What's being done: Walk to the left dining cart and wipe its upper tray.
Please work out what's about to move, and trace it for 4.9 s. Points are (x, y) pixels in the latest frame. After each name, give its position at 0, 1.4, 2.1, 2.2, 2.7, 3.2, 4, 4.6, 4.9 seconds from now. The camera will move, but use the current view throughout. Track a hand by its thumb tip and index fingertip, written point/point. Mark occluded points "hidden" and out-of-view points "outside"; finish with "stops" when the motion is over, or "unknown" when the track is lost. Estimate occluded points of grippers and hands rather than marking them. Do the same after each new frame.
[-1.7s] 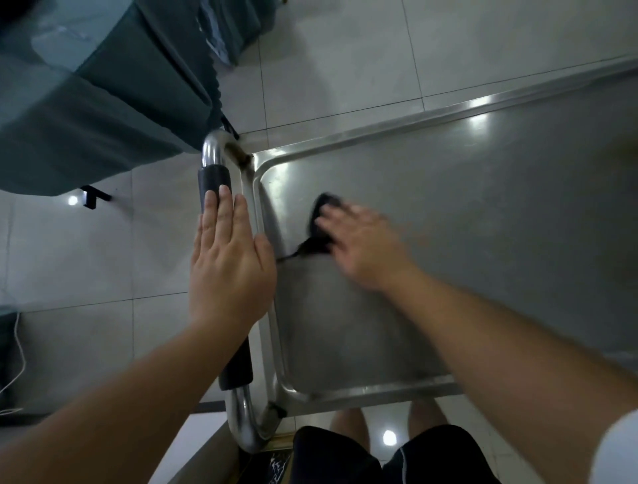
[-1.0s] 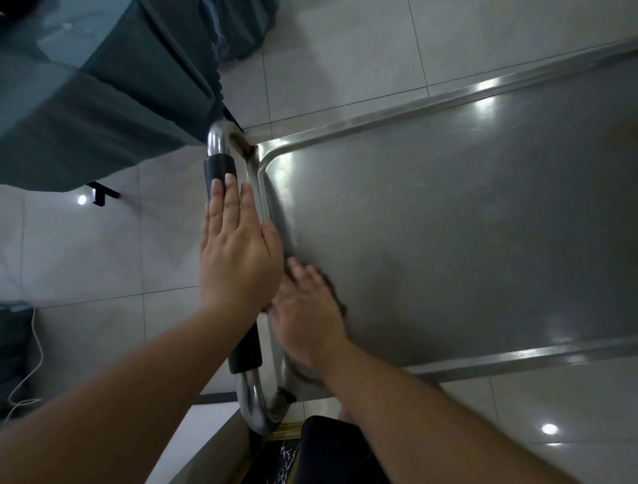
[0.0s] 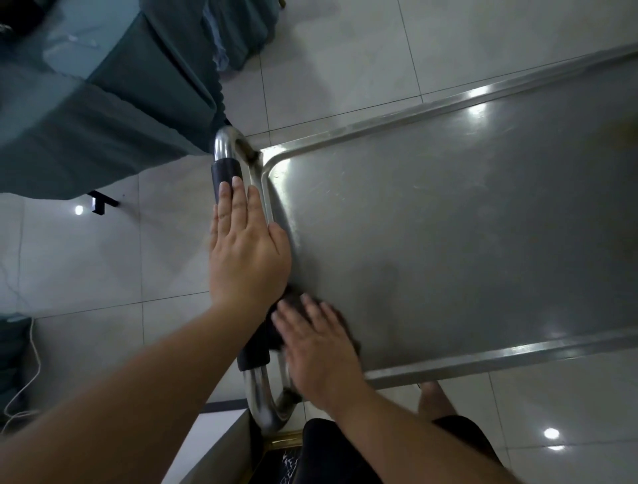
dark cleaning cloth with a hanging loop: (296, 309) (512, 291) (508, 293) (514, 295) outside outside outside outside (535, 97)
left hand: (269, 218)/(244, 182) (275, 216)/(255, 175) (386, 257)/(372, 222) (428, 260)/(410, 228) (475, 223)/(448, 195) (463, 228)/(432, 199) (460, 230)/(431, 199) (459, 232)/(430, 200) (456, 233)/(429, 201)
right hand: (286, 344)/(280, 311) (513, 310)/(514, 282) (509, 317)/(505, 285) (516, 323)/(509, 289) outside outside outside outside (529, 117)/(535, 92)

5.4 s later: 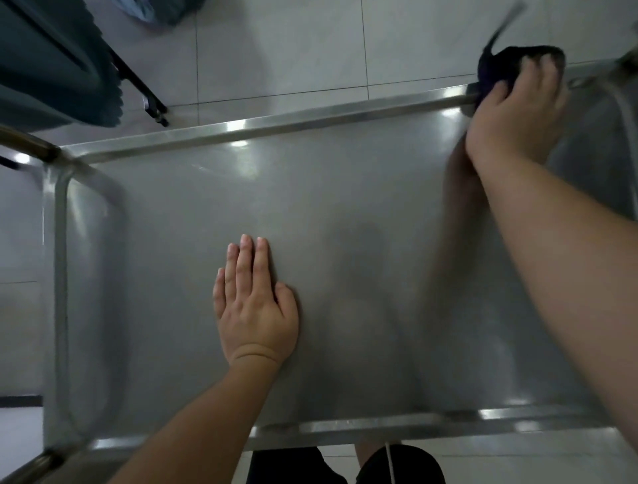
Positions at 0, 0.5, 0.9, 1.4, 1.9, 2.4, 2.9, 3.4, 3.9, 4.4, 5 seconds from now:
dark cleaning cloth with a hanging loop: (513, 70) (272, 139) (589, 100) (594, 357) (475, 206) (528, 308) (372, 114) (333, 391) (293, 158) (281, 387) (287, 439)
left hand: (276, 283)/(253, 240) (276, 284)/(253, 240) (278, 283)/(254, 238) (277, 284)/(252, 240) (279, 282)/(254, 239) (277, 282)/(254, 239) (276, 283)/(254, 240) (276, 285)/(255, 240) (237, 283)/(226, 243) (196, 301)/(185, 261) (177, 452)/(182, 393)
right hand: (503, 86)/(529, 62) (285, 163)/(269, 133) (594, 117)/(606, 93) (587, 384)/(608, 352) (472, 236)/(478, 199) (541, 339)/(525, 289) (384, 133)/(373, 99) (353, 433)/(321, 386) (291, 183)/(298, 150) (286, 429)/(283, 381) (298, 452)/(319, 429)

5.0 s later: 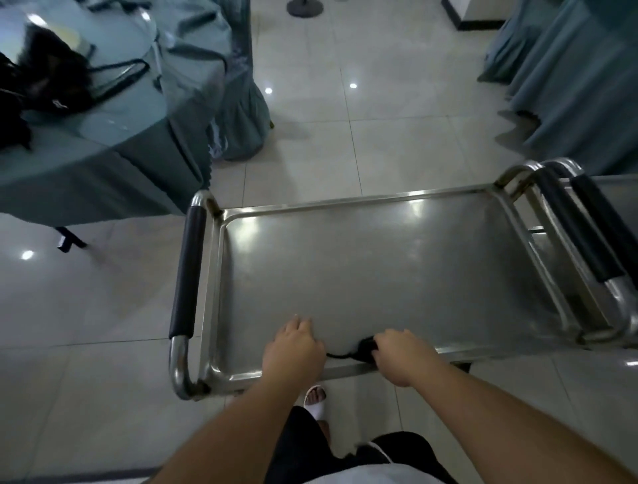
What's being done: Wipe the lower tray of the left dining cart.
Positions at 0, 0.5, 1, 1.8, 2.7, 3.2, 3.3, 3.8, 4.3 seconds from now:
dark cleaning cloth with a hanging loop: (366, 350) (408, 442) outside (305, 448) (238, 369) (342, 335) (349, 333) (238, 344) (331, 307)
left hand: (316, 338)/(309, 320) (372, 457)/(356, 429) outside/(303, 474) (249, 473)/(237, 451) (224, 373)/(226, 378) (226, 377)/(223, 381) (225, 377)/(222, 379) (227, 379)/(222, 387) (226, 378)/(220, 381)
right hand: (375, 349)/(382, 347) (422, 441)/(427, 434) outside (308, 446)/(314, 446) (237, 375)/(229, 364) (340, 343)/(346, 332) (347, 338)/(354, 330) (241, 352)/(238, 337) (328, 312)/(338, 307)

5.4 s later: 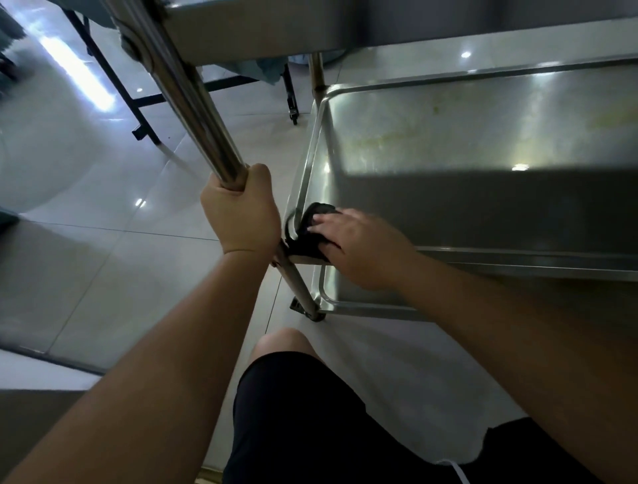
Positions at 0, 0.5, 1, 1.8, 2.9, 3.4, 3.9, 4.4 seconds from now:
dark cleaning cloth with a hanging loop: (312, 229) (499, 213) (491, 207) (620, 206) (529, 162) outside (460, 170) outside
left hand: (259, 174)/(253, 191) (253, 175)/(256, 184) (412, 260)/(402, 236) (514, 227)/(482, 194) stops
right hand: (321, 239)/(308, 225) (504, 223)/(493, 206) (499, 219)/(487, 197) (637, 222)/(611, 196) (542, 172)/(520, 158) outside (480, 175)/(453, 163) outside

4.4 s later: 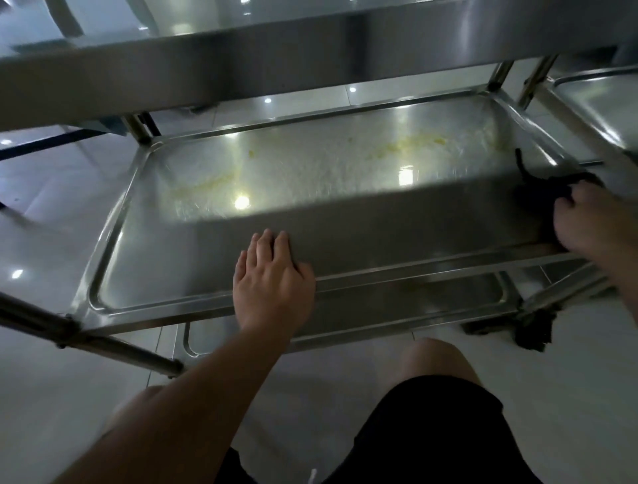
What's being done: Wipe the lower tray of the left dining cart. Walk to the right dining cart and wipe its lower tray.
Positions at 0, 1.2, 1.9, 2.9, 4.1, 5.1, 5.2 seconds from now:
dark cleaning cloth with a hanging loop: (553, 197) (288, 398) hidden outside outside outside outside
left hand: (299, 259)/(283, 232) (163, 431)/(178, 366) unknown
right hand: (564, 200)/(568, 208) (290, 381)/(324, 398) unknown

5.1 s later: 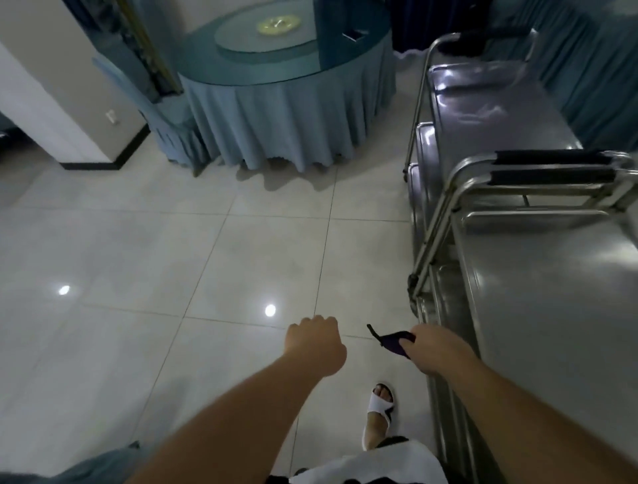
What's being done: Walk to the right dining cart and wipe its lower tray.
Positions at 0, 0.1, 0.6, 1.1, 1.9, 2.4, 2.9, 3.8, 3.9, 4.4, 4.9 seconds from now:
dark cleaning cloth with a hanging loop: (397, 342) (401, 315) (448, 256) (439, 257) (401, 293) (396, 271) (438, 272) (477, 351) (487, 376) (469, 260) (525, 356)
left hand: (331, 341)/(328, 332) (348, 304)/(345, 295) (415, 223)/(415, 221) (428, 210)/(432, 214) (396, 239)/(401, 242) (400, 235)/(403, 237) (436, 251)/(440, 246) (445, 248)/(439, 250) stops
right hand: (402, 338)/(414, 350) (407, 310)/(419, 323) (456, 252)/(461, 265) (446, 257)/(439, 271) (405, 296)/(394, 306) (398, 274)/(386, 279) (440, 273)/(435, 280) (470, 350)/(482, 359) (479, 372)/(489, 387) (461, 262)/(472, 259) (518, 350)/(527, 369)

